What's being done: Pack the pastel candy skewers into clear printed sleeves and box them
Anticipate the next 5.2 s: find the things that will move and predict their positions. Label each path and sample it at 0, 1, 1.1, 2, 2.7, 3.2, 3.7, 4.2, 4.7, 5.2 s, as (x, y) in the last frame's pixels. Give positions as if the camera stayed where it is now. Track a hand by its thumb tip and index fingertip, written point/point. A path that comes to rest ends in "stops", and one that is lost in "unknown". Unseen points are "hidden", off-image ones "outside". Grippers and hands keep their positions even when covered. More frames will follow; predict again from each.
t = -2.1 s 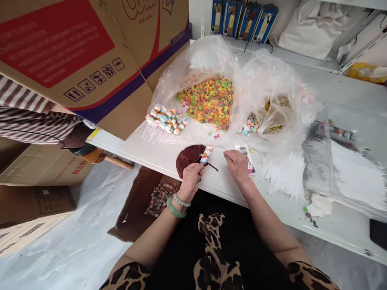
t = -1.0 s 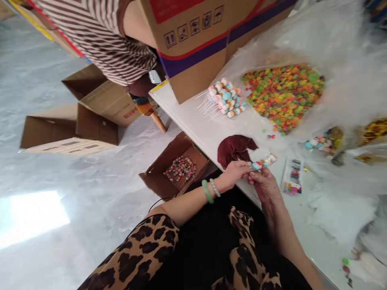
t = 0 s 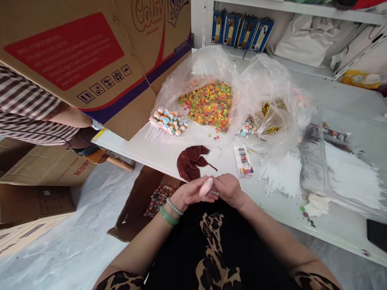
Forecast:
pastel candy skewer in a printed sleeve: (207, 188) (160, 201) hidden hidden hidden hidden hidden hidden hidden hidden
pastel candy skewer with orange pieces: hidden hidden hidden (201, 133) (212, 144) (211, 158) (212, 171) (212, 174) (214, 174) (261, 167)
left hand: (210, 174)/(215, 183) (158, 210)/(160, 206) unknown
right hand: (212, 182)/(215, 187) (209, 177)/(209, 181) (218, 166)/(216, 170) (199, 146)/(198, 151) (220, 154)/(218, 158) (222, 170)/(219, 173) (221, 184)/(219, 188) (218, 184)/(218, 190) (221, 183)/(221, 188) (260, 180)/(260, 184)

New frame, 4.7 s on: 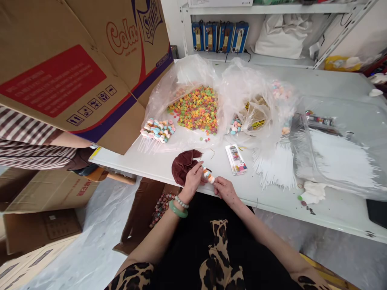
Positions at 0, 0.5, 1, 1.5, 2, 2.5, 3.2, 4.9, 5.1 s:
pastel candy skewer with orange pieces: (207, 175) (252, 162) (249, 155) (245, 154) (244, 157) (233, 158) (234, 157) hidden (238, 154)
clear printed sleeve: hidden hidden hidden hidden (233, 161) (221, 166) (220, 164) (218, 161) (215, 160)
left hand: (202, 167)/(202, 162) (186, 164)/(184, 165) (180, 168)/(179, 168) (179, 177)/(183, 167) (234, 167)/(233, 167) (229, 162)/(224, 164) (216, 153)/(217, 154) (223, 160)/(223, 163) (215, 157)/(215, 158)
right hand: (215, 183)/(216, 188) (252, 174)/(254, 179) (244, 163)/(247, 167) (245, 164)/(245, 169) (242, 170)/(241, 169) (230, 173)/(231, 175) (226, 170)/(228, 170) unknown

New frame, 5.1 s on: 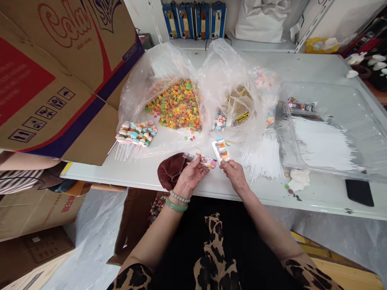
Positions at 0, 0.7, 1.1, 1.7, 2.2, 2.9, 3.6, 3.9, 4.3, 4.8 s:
pastel candy skewer with orange pieces: (223, 151) (212, 167) (209, 167) (206, 169) (203, 166) (202, 165) (198, 164) (193, 160) (188, 160) (185, 164)
clear printed sleeve: (201, 160) (191, 157) (196, 158) (197, 161) (194, 162) (199, 162) (197, 162) (194, 161) (189, 161) (186, 166)
left hand: (200, 157)/(201, 159) (190, 154)/(191, 156) (198, 158)/(199, 157) (207, 165)/(206, 163) (205, 164)/(203, 166) (201, 160)/(201, 161) (206, 164)/(202, 165) (209, 167)/(208, 167) (201, 164)/(202, 166) (194, 171)/(197, 172)
right hand: (221, 163)/(222, 171) (222, 179)/(224, 187) (220, 179)/(221, 186) (210, 180)/(211, 186) (218, 176)/(216, 176) (207, 175)/(208, 181) (212, 175)/(209, 175) (212, 174)/(206, 171) (203, 177)/(203, 171) (194, 183)/(199, 189)

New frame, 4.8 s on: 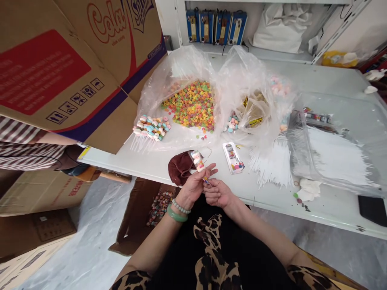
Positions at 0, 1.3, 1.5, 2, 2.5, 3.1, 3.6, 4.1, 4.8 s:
pastel candy skewer with orange pieces: (198, 161) (191, 165) (195, 165) (206, 163) (210, 171) (201, 181) (193, 190) hidden hidden
clear printed sleeve: (198, 163) (191, 165) (195, 165) (206, 163) (210, 171) (201, 181) (193, 190) hidden hidden
left hand: (206, 168)/(209, 170) (192, 173)/(193, 178) (195, 173)/(195, 179) (206, 173)/(201, 179) (205, 179)/(203, 188) (208, 176)/(206, 178) (199, 184)/(200, 188) (157, 190)/(151, 191) (173, 155)/(175, 157)
right hand: (204, 180)/(209, 187) (212, 152)/(210, 154) (206, 163)/(204, 167) (207, 174)/(201, 175) (203, 184)/(204, 176) (209, 174)/(209, 180) (202, 180)/(206, 183) (192, 189)/(191, 191) (195, 166)/(193, 168)

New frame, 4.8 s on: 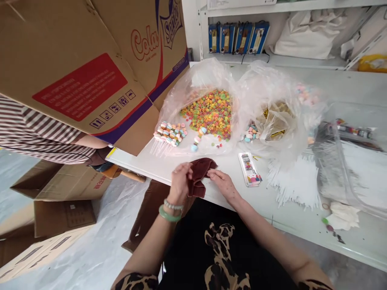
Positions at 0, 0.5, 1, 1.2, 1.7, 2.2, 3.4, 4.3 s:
pastel candy skewer with blue ends: (198, 139) (219, 163) (219, 176) (218, 176) (217, 177) (242, 173) (259, 161) (246, 176)
clear printed sleeve: hidden hidden hidden hidden hidden hidden (253, 170) (232, 180)
left hand: (190, 163)/(191, 164) (206, 163)/(208, 162) (213, 163)/(214, 164) (213, 164)/(214, 164) (213, 167)/(212, 168) (199, 170)/(195, 165) (213, 178)/(212, 166) (242, 183)/(238, 182)
right hand: (211, 176)/(208, 177) (225, 183)/(225, 193) (226, 192)/(224, 197) (224, 190)/(224, 197) (224, 189)/(225, 195) (246, 189)/(244, 193) (258, 176)/(261, 182) (241, 191)/(242, 190)

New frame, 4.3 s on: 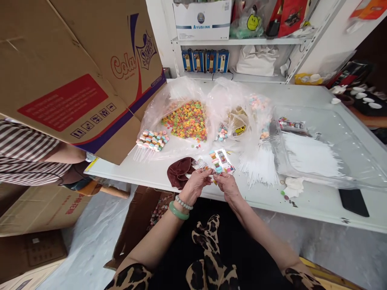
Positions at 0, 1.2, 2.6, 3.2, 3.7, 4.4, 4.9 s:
pastel candy skewer with blue ends: (216, 164) (215, 160) (209, 163) (207, 161) (207, 160) (206, 158) (210, 157)
clear printed sleeve: (206, 168) (206, 167) (202, 167) (199, 167) (197, 166) (200, 164) (195, 165)
left hand: (213, 168)/(212, 171) (211, 167)/(208, 170) (200, 161)/(203, 163) (204, 164)/(204, 168) (205, 166)/(202, 168) (206, 165)/(204, 170) (200, 163)/(199, 165)
right hand: (213, 175)/(215, 176) (211, 175)/(216, 177) (209, 175)/(215, 176) (208, 173)/(211, 175) (206, 171)/(209, 173) (205, 168)/(209, 172) (213, 167)/(216, 172)

